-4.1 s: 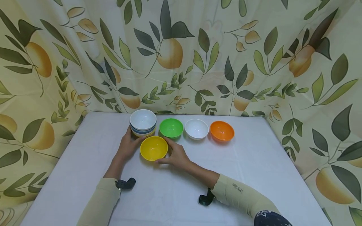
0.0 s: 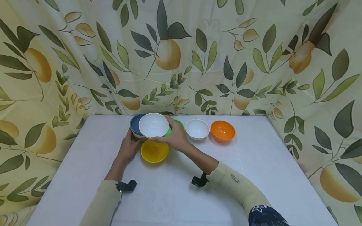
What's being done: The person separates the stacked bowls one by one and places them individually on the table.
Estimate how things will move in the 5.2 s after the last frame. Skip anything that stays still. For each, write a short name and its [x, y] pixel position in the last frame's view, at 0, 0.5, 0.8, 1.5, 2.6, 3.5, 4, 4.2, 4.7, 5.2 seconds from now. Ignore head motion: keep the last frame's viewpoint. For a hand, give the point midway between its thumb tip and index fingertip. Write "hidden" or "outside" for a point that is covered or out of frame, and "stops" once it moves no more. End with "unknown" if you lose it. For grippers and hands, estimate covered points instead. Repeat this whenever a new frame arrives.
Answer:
white bowl: [154, 126] [164, 131] [170, 136] [179, 145] [184, 149] stops
right hand: [164, 126] [172, 131] [180, 136] [187, 146] [193, 150] [195, 150] [198, 143] [194, 139] [177, 129] [163, 123]

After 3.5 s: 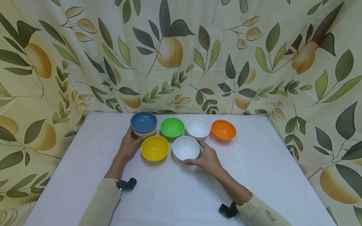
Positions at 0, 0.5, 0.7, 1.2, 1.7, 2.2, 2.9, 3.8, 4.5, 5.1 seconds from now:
blue bowl: [144, 122] [144, 122] [144, 122] [144, 122] [144, 122] [144, 123] [143, 122] [144, 122] [145, 121] [162, 129]
right hand: [195, 149] [199, 142] [195, 138] [178, 128] [164, 121] [155, 120] [154, 123] [154, 121] [156, 120] [172, 129]

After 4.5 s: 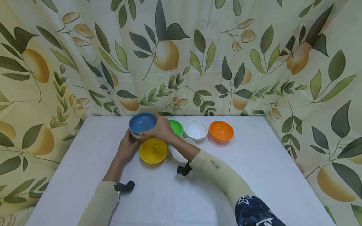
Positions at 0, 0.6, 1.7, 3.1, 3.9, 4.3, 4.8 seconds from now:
blue bowl: [143, 124] [159, 131] [197, 141] [213, 153] [212, 154] [211, 154] [212, 151]
right hand: [154, 122] [170, 131] [208, 142] [222, 154] [221, 156] [221, 156] [226, 155]

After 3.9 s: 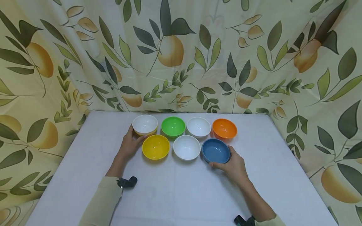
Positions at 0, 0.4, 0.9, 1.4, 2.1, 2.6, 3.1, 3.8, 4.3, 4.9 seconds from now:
right hand: [224, 154] [224, 154] [228, 153] [224, 142] [197, 128] [174, 119] [158, 120] [153, 124] [153, 127] [153, 124]

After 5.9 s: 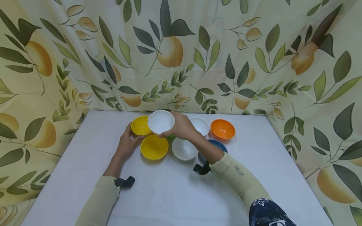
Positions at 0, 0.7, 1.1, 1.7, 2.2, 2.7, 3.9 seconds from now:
white bowl: [161, 122] [187, 128] [202, 133] [224, 140] [242, 144] [242, 150] [242, 150]
right hand: [170, 125] [194, 131] [208, 136] [232, 141] [248, 148] [249, 155] [248, 154]

